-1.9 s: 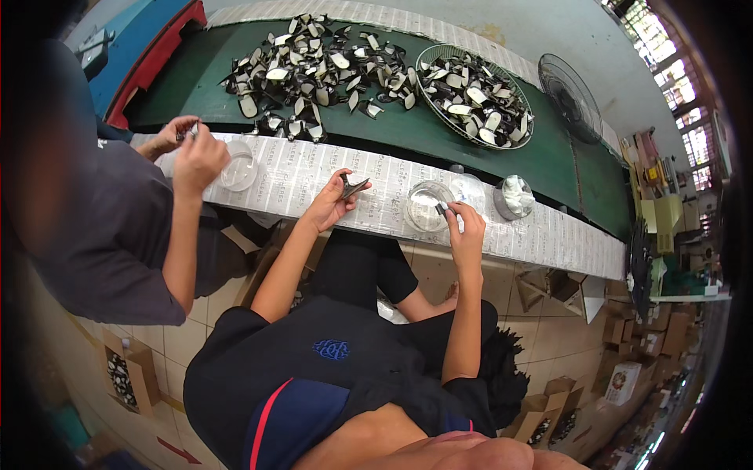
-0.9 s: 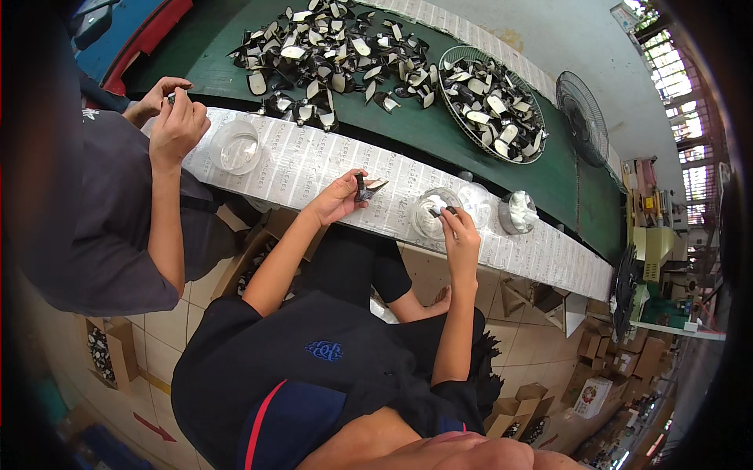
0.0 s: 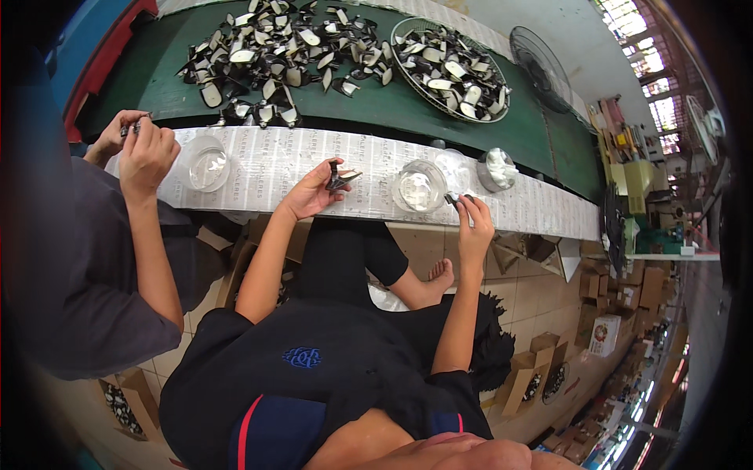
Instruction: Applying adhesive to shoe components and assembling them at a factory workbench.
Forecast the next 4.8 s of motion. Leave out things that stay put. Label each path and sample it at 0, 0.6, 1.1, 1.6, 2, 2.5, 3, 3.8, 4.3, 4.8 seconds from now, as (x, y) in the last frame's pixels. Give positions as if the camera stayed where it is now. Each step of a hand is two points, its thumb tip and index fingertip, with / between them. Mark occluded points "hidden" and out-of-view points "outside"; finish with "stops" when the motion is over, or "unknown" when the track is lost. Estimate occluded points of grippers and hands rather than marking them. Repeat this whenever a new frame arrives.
small metal applicator tool with white pad: (454, 201) (467, 215) (456, 222) (453, 242) (454, 242) (451, 241) (449, 240) (461, 250) (458, 254) (458, 257)
black and white shoe heel: (340, 179) (347, 174) (340, 168) (343, 167) (344, 166) (348, 166) (347, 167) (428, 232) (438, 238) (435, 235)
left hand: (325, 163)/(342, 161) (333, 168)/(348, 161) (330, 173)/(340, 160) (333, 174)/(341, 158) (335, 173)/(340, 157) (337, 175)/(344, 158) (335, 174)/(344, 157) (422, 240)/(422, 231) (434, 247)/(431, 239) (428, 243)/(427, 237)
right hand: (462, 205)/(465, 197) (476, 218)/(480, 211) (466, 225)/(469, 218) (467, 249)/(460, 238) (466, 247)/(460, 236) (465, 246)/(457, 234) (461, 246)/(454, 234) (460, 266)/(472, 250) (457, 271)/(468, 254) (455, 274)/(465, 258)

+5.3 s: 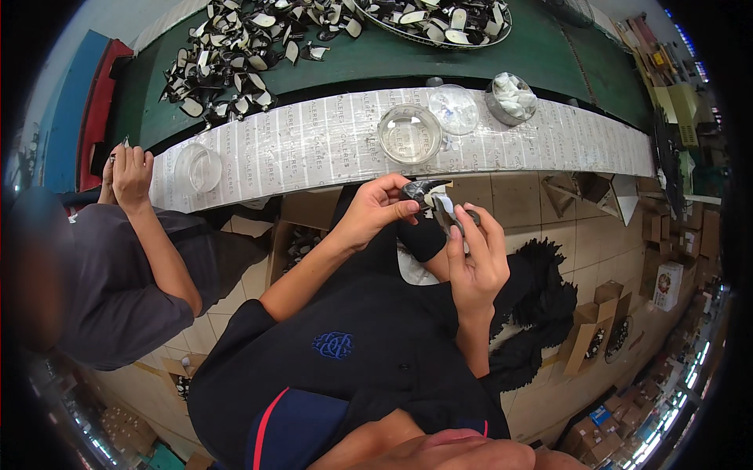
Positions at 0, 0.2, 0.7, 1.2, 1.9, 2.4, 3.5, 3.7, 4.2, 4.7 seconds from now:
small metal applicator tool with white pad: (447, 213) (444, 206) (454, 201) (481, 207) (448, 212) (450, 208) (500, 228) (514, 234) (494, 222) (469, 235)
black and white shoe heel: (424, 194) (425, 194) (426, 196) (427, 193) (428, 192) (429, 192) (435, 206) (442, 214) (458, 236) (461, 263)
left hand: (416, 206)/(416, 195) (417, 206)/(418, 196) (420, 209)/(419, 197) (411, 197)/(415, 191) (415, 196)/(418, 189) (419, 194)/(421, 191) (414, 193)/(430, 197) (419, 202)/(434, 203) (435, 225)/(440, 230) (432, 268)/(433, 255)
right hand: (457, 229)/(461, 209) (451, 226)/(454, 206) (461, 219)/(464, 199) (488, 220)/(500, 202) (451, 226)/(463, 206) (451, 222)/(463, 204) (508, 242)/(523, 225) (526, 250)/(537, 232) (508, 227)/(504, 217) (477, 237)/(475, 233)

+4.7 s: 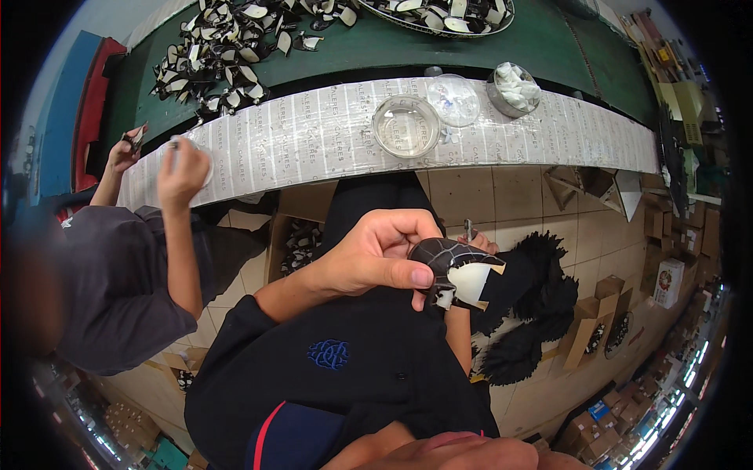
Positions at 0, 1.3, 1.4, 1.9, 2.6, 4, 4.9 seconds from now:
small metal applicator tool with white pad: (469, 229) hidden hidden (451, 231) (456, 234) (455, 234) (428, 196)
black and white shoe heel: (456, 270) (440, 253) (438, 252) (435, 218) outside hidden hidden
black and white shoe heel: hidden hidden hidden hidden hidden (345, 110) (396, 181)
left hand: (425, 278)/(428, 260) (418, 254)/(424, 246) (415, 251)/(422, 245) (416, 213)/(419, 211) outside (342, 133)/(329, 114) (383, 189)/(382, 167)
right hand: (477, 231)/(475, 227) (465, 228)/(460, 227) (464, 227)/(459, 224) (469, 229)/(468, 227) (471, 230)/(468, 230) (471, 229)/(466, 229) (438, 213)/(445, 190)

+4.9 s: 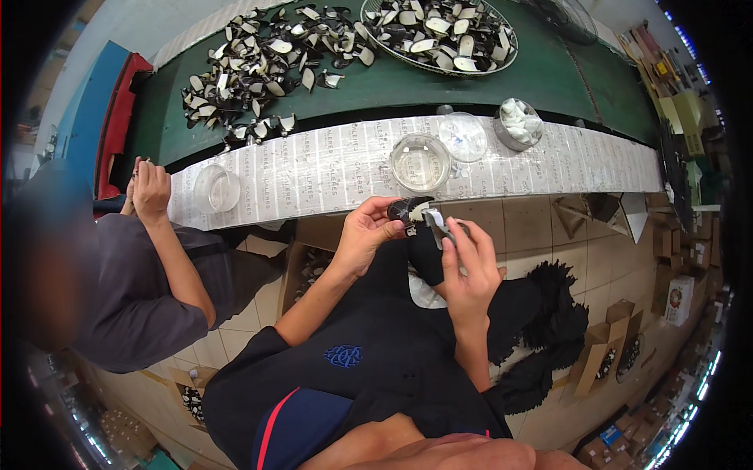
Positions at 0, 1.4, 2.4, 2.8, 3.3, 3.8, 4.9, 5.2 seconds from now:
small metal applicator tool with white pad: (439, 226) (452, 235) (467, 225) (473, 234) (452, 243) (454, 238) (482, 250) (500, 248)
black and white shoe heel: (411, 213) (423, 216) (425, 222) (427, 223) (426, 226) hidden (432, 231) (440, 119)
left hand: (399, 220)/(398, 200) (411, 225)/(412, 209) (415, 230)/(416, 214) stops
right hand: (448, 241)/(454, 220) (461, 251)/(465, 233) (470, 240)/(477, 222) (480, 247)/(490, 230) (459, 255)/(468, 236) (459, 252)/(468, 233) (494, 264)/(503, 246) (510, 259)/(517, 243)

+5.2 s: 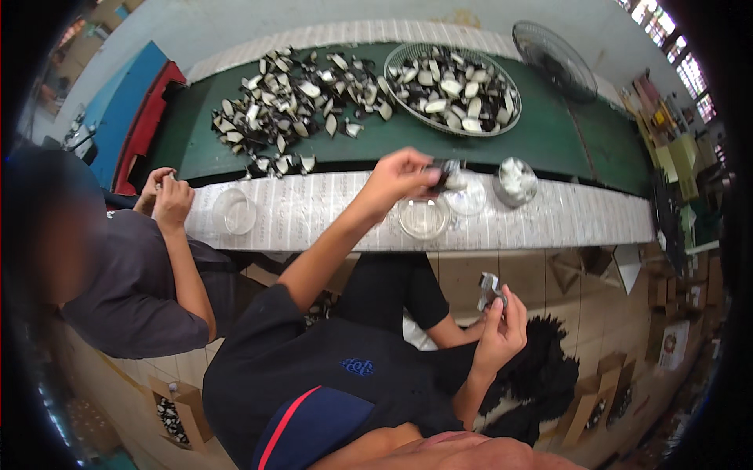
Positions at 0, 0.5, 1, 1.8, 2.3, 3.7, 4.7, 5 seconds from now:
small metal applicator tool with white pad: (489, 291) (486, 298) (488, 290) (491, 291) (450, 284) (453, 289) (471, 281) (454, 291)
black and white shoe heel: (353, 128) (339, 115) (347, 130) (392, 206) (432, 270) stops
left hand: (434, 173)/(433, 167) (358, 125)/(346, 114) (343, 124)/(330, 113) (374, 221)/(369, 191) (422, 278)/(428, 261) (425, 285)/(430, 272) stops
right hand: (498, 301)/(505, 287) (494, 304)/(500, 292) (488, 298)/(497, 287) (498, 303)/(506, 290) (453, 302)/(458, 287) (457, 304)/(463, 289) (470, 297)/(479, 281) (460, 301)/(468, 287)

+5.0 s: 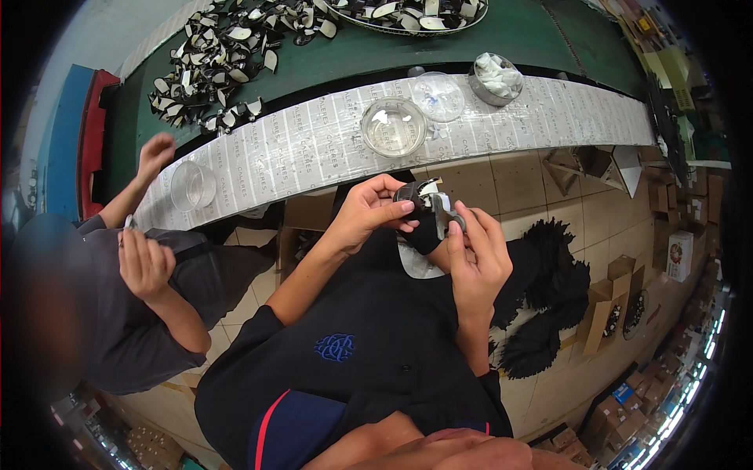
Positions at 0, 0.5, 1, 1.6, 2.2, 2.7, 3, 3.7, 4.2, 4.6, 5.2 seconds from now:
small metal applicator tool with white pad: (445, 214) (450, 212) (472, 210) (481, 215) (465, 215) (469, 231) (465, 230) (455, 226) (475, 222) (491, 218) (488, 218)
black and white shoe heel: (418, 197) (419, 198) (421, 198) (423, 204) (414, 239) (438, 225) (471, 235) (460, 252) (443, 239) outside hidden
left hand: (408, 204)/(410, 193) (408, 205)/(410, 193) (405, 202)/(410, 194) (407, 205)/(412, 200) (390, 233)/(441, 230) (427, 238)/(457, 227) (440, 230)/(456, 223) (432, 270)/(443, 237) (419, 251)/(428, 223) (365, 4)/outside (253, 109)/(246, 112)
right hand: (454, 225)/(461, 206) (457, 225)/(464, 206) (478, 225)/(489, 207) (492, 228)/(502, 210) (482, 218)/(478, 210) (475, 228)/(471, 226) (485, 229)/(477, 223) (466, 227)/(466, 221) (476, 220)/(467, 220) (504, 222)/(500, 215) (503, 222)/(499, 215)

